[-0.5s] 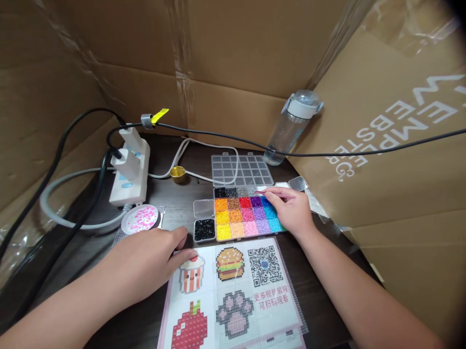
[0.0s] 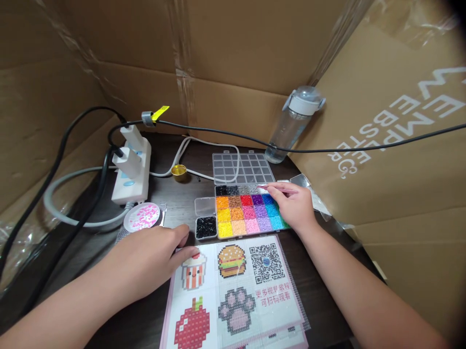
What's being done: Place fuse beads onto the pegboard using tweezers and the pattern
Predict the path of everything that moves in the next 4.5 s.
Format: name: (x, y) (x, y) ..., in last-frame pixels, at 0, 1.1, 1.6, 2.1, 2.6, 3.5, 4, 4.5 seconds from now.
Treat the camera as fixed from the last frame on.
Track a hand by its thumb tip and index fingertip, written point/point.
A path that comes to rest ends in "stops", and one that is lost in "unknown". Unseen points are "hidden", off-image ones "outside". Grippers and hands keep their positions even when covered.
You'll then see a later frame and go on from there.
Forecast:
pink tweezers: (280, 190) (277, 190) (278, 191) (285, 189) (305, 262) (305, 267) stops
right hand: (267, 187)/(264, 187) (267, 189)/(264, 189) (267, 189)/(264, 190) (279, 186)/(276, 186) (288, 261)/(280, 260) stops

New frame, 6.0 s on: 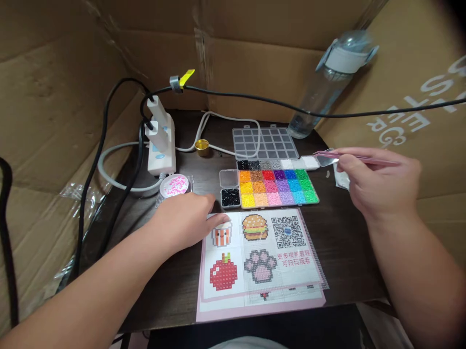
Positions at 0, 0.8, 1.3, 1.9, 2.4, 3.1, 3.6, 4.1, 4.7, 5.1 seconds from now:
pink tweezers: hidden (313, 160) (305, 164) (305, 165) (303, 165) (310, 164) (326, 222) (323, 236) (322, 236) (339, 216)

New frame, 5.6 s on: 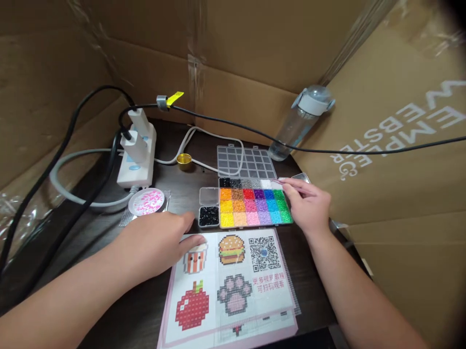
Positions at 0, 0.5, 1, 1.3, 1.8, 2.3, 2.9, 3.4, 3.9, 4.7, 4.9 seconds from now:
pink tweezers: (293, 187) (284, 187) (283, 188) (283, 188) (283, 188) (301, 191) (314, 251) (301, 257) stops
right hand: (285, 183)/(282, 181) (275, 186)/(271, 184) (273, 186)/(269, 185) (273, 186)/(269, 185) (273, 185)/(270, 185) (289, 187)/(287, 185) (300, 247)/(297, 243) (288, 253)/(281, 252) (287, 255)/(280, 253) (289, 254)/(283, 252) (289, 254)/(284, 252)

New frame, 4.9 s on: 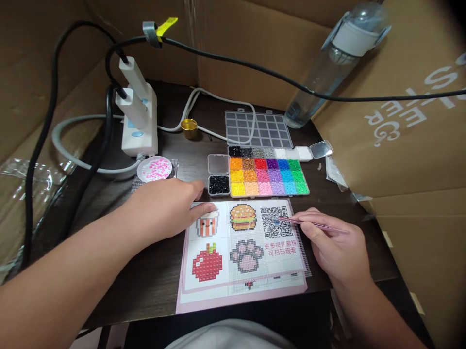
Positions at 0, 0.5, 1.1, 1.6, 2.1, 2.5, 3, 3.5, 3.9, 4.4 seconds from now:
pink tweezers: (315, 225) (345, 206) (302, 154) (299, 154) (299, 154) (300, 155) (312, 155) (324, 220) (312, 219) (308, 219)
right hand: (301, 222)/(295, 220) (330, 203)/(331, 198) (292, 152)/(287, 151) (288, 153)/(284, 153) (287, 154)/(283, 153) (288, 153)/(284, 153) (300, 153)/(296, 151) (316, 222)/(313, 221) (300, 222)/(296, 221) (296, 221)/(290, 219)

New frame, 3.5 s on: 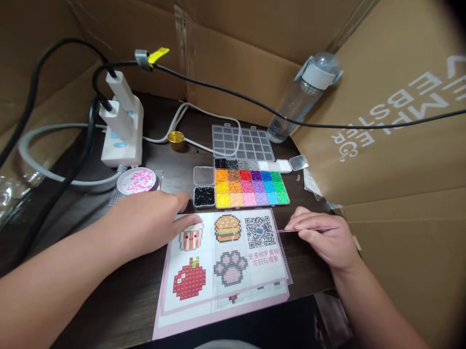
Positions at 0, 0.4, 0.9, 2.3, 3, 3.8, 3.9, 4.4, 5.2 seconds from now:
pink tweezers: (302, 230) (292, 229) (289, 229) (289, 231) (294, 235) stops
left hand: (196, 215)/(176, 217) (198, 216)/(177, 216) (199, 217)/(179, 216) (199, 218)/(177, 216) (198, 213)/(178, 221) (196, 222)/(178, 220) stops
right hand: (296, 232)/(292, 231) (282, 233)/(278, 232) (278, 232)/(272, 230) (280, 234)/(275, 233) stops

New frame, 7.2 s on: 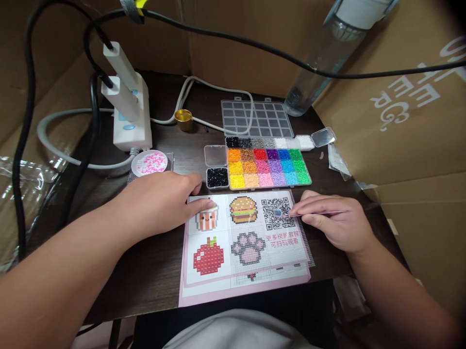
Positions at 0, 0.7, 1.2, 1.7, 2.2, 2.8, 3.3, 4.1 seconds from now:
pink tweezers: (312, 213) (311, 214) (310, 213) (310, 213) (312, 213) (317, 210) (338, 183) (315, 142)
left hand: (212, 203)/(191, 198) (211, 202)/(190, 197) (212, 203)/(191, 197) (212, 203)/(191, 197) (211, 204)/(192, 197) (212, 204)/(191, 198) (210, 201)/(190, 199) (204, 196)/(188, 198)
right hand: (299, 216)/(294, 216) (299, 216)/(293, 215) (298, 216)/(292, 214) (297, 216)/(291, 214) (299, 215)/(293, 213) (306, 213)/(299, 211) (341, 187)/(339, 176) (309, 140)/(307, 138)

